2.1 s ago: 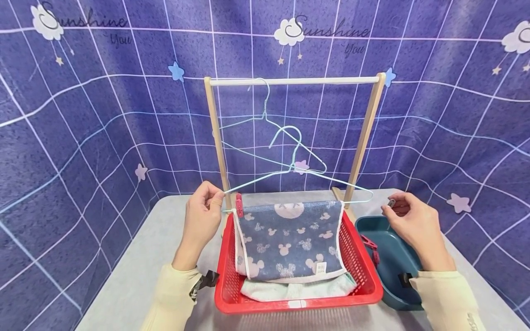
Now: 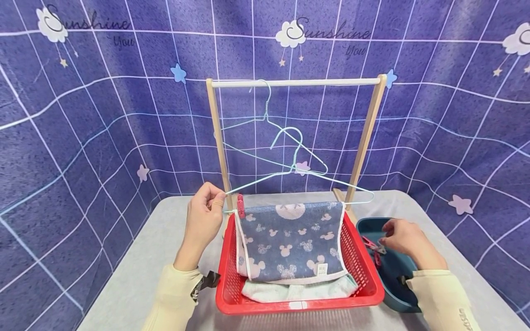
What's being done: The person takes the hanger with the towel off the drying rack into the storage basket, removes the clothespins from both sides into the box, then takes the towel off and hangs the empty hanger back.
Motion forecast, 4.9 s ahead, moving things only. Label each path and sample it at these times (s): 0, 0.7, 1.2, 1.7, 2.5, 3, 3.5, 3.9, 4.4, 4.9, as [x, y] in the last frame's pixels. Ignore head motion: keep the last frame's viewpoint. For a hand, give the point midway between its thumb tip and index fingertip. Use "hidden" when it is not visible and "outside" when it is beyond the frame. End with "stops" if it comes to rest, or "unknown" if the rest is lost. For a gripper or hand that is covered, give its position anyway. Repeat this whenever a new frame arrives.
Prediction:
right hand: [377, 236] [376, 229] [383, 211] [383, 194] [312, 197] [279, 196] [257, 196] [243, 201] [238, 202] [236, 204]

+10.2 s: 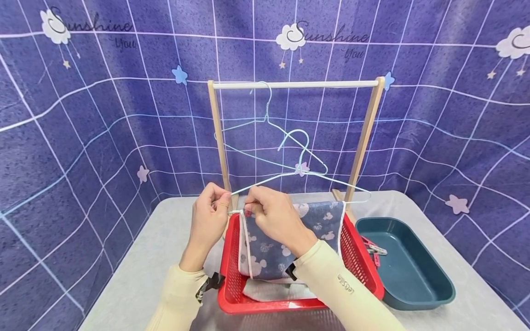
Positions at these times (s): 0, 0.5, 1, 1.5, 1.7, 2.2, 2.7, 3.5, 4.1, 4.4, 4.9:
right hand: [243, 206] [244, 206] [246, 201] [245, 201] [245, 202] [248, 204] [248, 203] [246, 202] [247, 206] [249, 206] [253, 207]

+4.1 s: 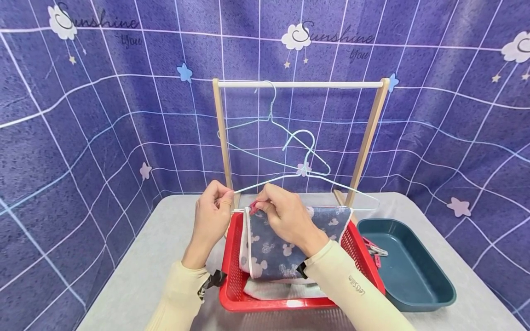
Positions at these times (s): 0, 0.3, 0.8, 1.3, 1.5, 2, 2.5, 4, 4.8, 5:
pink clothespin: [254, 208] [255, 208] [257, 207] [257, 211] [257, 211] [258, 208] [259, 205] [260, 202] [266, 198] [264, 197]
right hand: [251, 205] [253, 204] [257, 205] [257, 208] [256, 208] [259, 210] [261, 208] [264, 206] [266, 198] [263, 195]

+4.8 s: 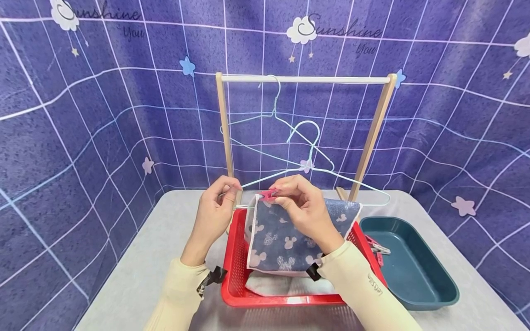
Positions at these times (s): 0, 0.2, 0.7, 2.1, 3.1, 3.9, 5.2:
pink clothespin: [269, 195] [268, 194] [266, 192] [259, 200] [283, 191] [308, 198] [392, 195]
left hand: [234, 189] [235, 189] [236, 190] [243, 198] [231, 191] stops
right hand: [270, 195] [267, 193] [262, 190] [256, 197] [281, 186] [308, 191] [394, 191]

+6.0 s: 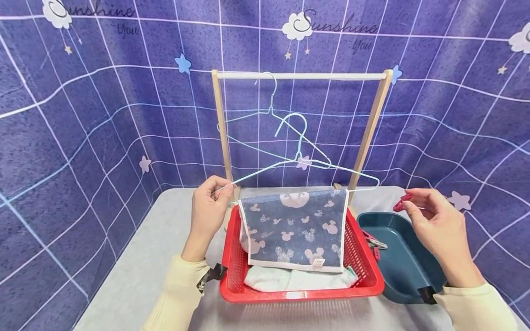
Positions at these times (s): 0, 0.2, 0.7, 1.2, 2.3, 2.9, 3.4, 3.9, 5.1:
pink clothespin: [402, 202] [399, 206] [395, 221] [391, 231] [382, 250] [382, 250] [382, 250] [382, 250] hidden
right hand: [399, 198] [394, 202] [386, 217] [381, 233] [370, 223] [350, 209] [340, 201] [336, 203] [320, 212]

